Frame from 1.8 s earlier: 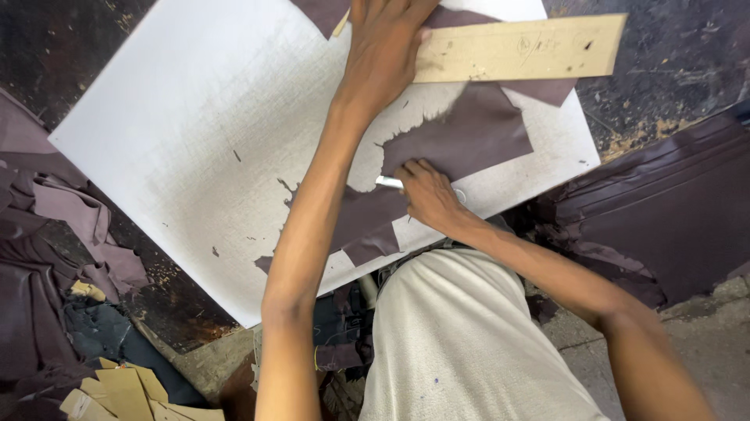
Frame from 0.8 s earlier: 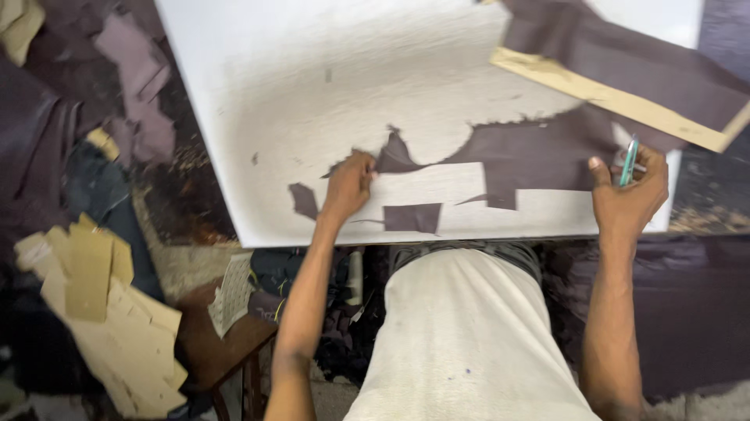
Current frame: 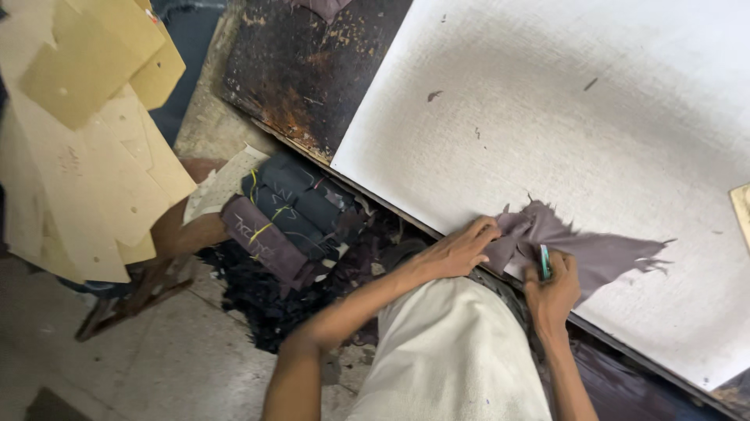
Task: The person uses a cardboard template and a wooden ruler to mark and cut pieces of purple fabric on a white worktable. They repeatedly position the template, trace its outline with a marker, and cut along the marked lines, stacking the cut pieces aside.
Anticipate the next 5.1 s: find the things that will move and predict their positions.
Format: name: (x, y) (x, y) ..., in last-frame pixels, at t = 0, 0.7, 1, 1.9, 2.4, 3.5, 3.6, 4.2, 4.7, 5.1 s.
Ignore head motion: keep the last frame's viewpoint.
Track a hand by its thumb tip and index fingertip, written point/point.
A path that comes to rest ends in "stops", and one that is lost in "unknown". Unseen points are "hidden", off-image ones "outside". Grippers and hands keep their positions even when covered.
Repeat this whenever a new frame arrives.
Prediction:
teal-handled cutting knife: (545, 262) (558, 226) (525, 227) (505, 205) (575, 331) outside outside (596, 312) (570, 355) (664, 340)
large notched purple leather piece: hidden hidden hidden outside (562, 182) (600, 198) (600, 198) (577, 198) (552, 222) (555, 211)
left hand: (488, 262)/(499, 237) (364, 71)/(363, 22) outside outside (512, 234)/(531, 230) (536, 41)/(523, 17) (499, 51)/(490, 35) (489, 237)/(476, 238) (466, 251)/(458, 242) (460, 157)/(458, 144)
right hand: (526, 264)/(541, 254) (534, 214)/(543, 212) (493, 224)/(516, 218) (484, 191)/(481, 189) (585, 304)/(585, 295) outside outside (572, 292)/(588, 304) (579, 344)/(588, 327) (658, 315)/(655, 318)

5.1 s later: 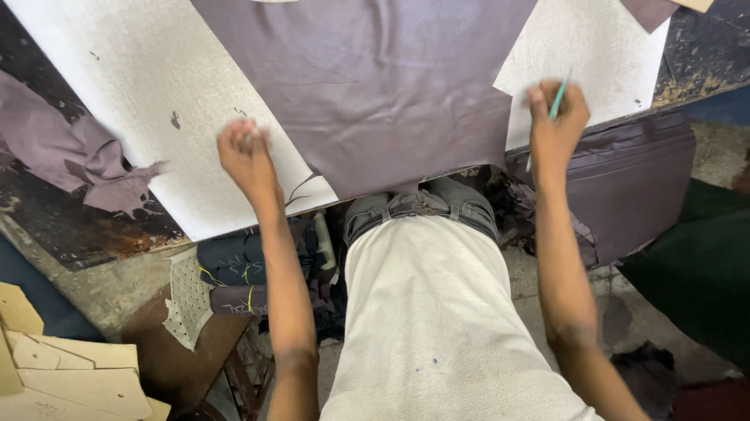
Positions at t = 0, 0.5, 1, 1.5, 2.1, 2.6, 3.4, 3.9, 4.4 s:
teal-handled cutting knife: (558, 101) outside outside outside outside (454, 147) (494, 62) (490, 60) (482, 57)
rectangular purple leather strip: outside outside outside outside outside (482, 134) (351, 100) (353, 90) (357, 86)
large notched purple leather piece: (381, 82) (378, 84) (338, 38) (334, 22) stops
left hand: (258, 128)/(246, 120) (211, 50)/(200, 51) (290, 95)/(268, 69) (341, 150)/(322, 122) (340, 160)/(328, 132) (392, 195)/(371, 155) (271, 120)/(262, 105) (262, 119)/(258, 112) (257, 117)/(255, 110)
right hand: (535, 84)/(538, 87) outside outside outside outside (457, 156)/(452, 140) (466, 73)/(482, 77) (469, 47)/(467, 73) (459, 61)/(464, 69)

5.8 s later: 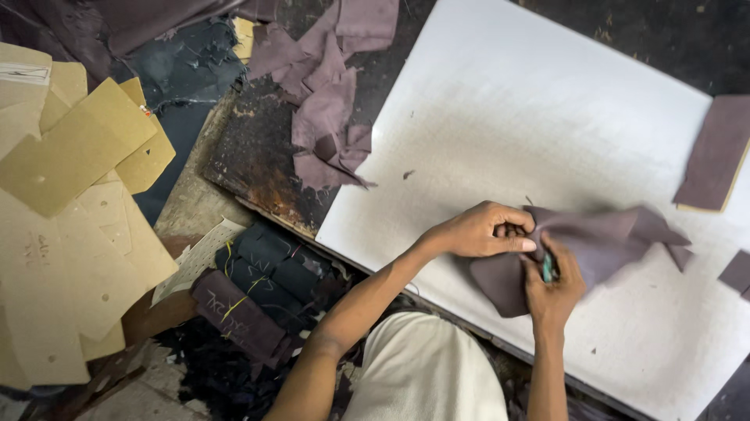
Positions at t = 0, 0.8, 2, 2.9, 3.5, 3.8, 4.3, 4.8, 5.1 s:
teal-handled cutting knife: (547, 267) (611, 141) (499, 142) (504, 234) (554, 268) (542, 308) (558, 275) (527, 338) (572, 403)
large notched purple leather piece: (580, 248) (539, 136) outside stops
small curved purple leather piece: (366, 23) (370, 11) outside (450, 193) (457, 196) stops
large wrinkled purple leather hide: hidden outside outside outside outside outside outside (438, 264) (510, 255)
left hand: (525, 239)/(523, 230) (384, 66)/(387, 54) (341, 17)/(351, 25) (306, 126)/(304, 99) outside unknown
right hand: (526, 259)/(549, 242) (583, 132)/(588, 132) (473, 140)/(487, 123) (479, 218)/(483, 225) (522, 258)/(552, 257) (518, 290)/(533, 297) (525, 255)/(548, 251) (500, 321)/(524, 291) (565, 376)/(552, 369)

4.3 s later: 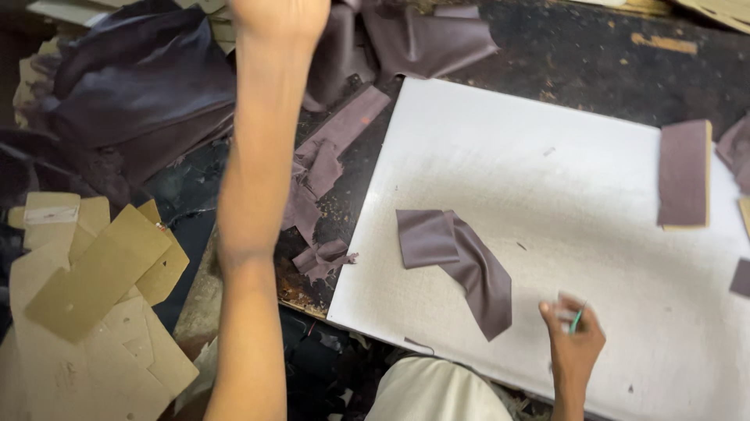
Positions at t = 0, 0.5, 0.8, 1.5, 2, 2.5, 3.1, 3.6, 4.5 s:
teal-handled cutting knife: (575, 320) (551, 405) outside (696, 406) (735, 413) (591, 394) (611, 227) (594, 246) (567, 276)
small curved purple leather piece: (463, 257) (463, 257) (463, 257) (463, 257) (463, 257) (463, 257) (463, 257) (463, 257) (448, 260)
large wrinkled purple leather hide: (332, 53) (445, 347) (512, 324) (555, 272) (558, 302) (533, 306) (552, 244) hidden hidden
left hand: outside (630, 387)/(641, 359) (672, 346)/(688, 306) outside outside outside (421, 364)/(444, 342) (415, 292)/(412, 269) (383, 219)/(379, 212)
right hand: (537, 305)/(559, 296) (522, 389)/(535, 357) outside (666, 395)/(689, 401) (718, 399)/(716, 394) (570, 392)/(574, 382) (580, 231)/(600, 239) unknown

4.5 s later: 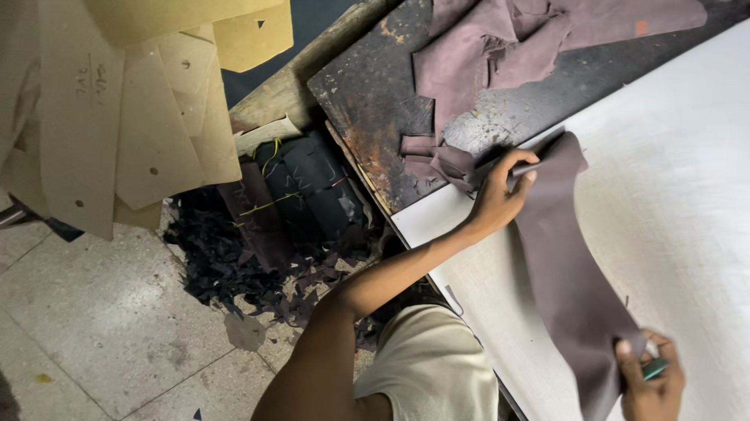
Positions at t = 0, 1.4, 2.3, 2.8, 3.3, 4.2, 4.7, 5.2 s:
teal-handled cutting knife: (653, 368) outside outside (587, 409) outside (627, 392) (632, 397) outside
large notched purple leather piece: hidden outside (574, 379) (530, 357) (540, 357) (647, 316) (628, 326) (616, 390)
small curved purple leather piece: (565, 269) (499, 36) stops
left hand: (537, 171)/(537, 159) (521, 293)/(526, 297) (557, 279)/(557, 271) (470, 259)/(482, 244) (532, 202)/(538, 179) (533, 302)/(519, 297) (507, 328)/(499, 319) (506, 386)/(512, 393)
right hand: (614, 338)/(624, 332) outside outside (575, 405)/(586, 414) outside (610, 370)/(616, 384) (606, 373)/(609, 398) outside

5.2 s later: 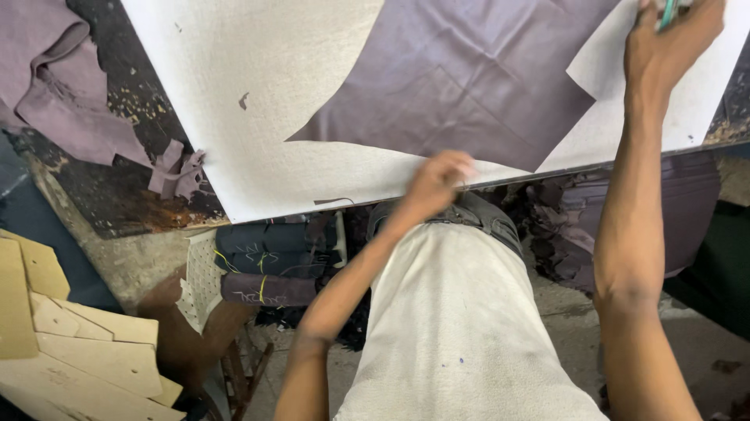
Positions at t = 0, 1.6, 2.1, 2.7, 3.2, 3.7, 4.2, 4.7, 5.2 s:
teal-handled cutting knife: (668, 14) hidden hidden (682, 117) (586, 141) (575, 147) (514, 236) (565, 167) (574, 162)
long cardboard template: hidden hidden hidden (685, 75) (469, 143) (482, 131) (568, 122) (555, 127) (478, 128)
large notched purple leather piece: (469, 70) (452, 94) stops
left hand: (461, 174)/(472, 171) (367, 143)/(357, 129) (410, 140)/(394, 111) (514, 150)/(521, 105) (363, 163)/(355, 134) (359, 158)/(362, 149) (352, 159)/(356, 152) (349, 159)/(353, 155) (358, 159)/(361, 149)
right hand: (650, 1)/(663, 6) (691, 52)/(709, 59) (706, 101)/(718, 96) (676, 95)/(668, 62) (560, 141)/(568, 121) (553, 141)/(568, 129) (514, 220)/(509, 207) (546, 161)/(554, 151) (546, 160)/(558, 145)

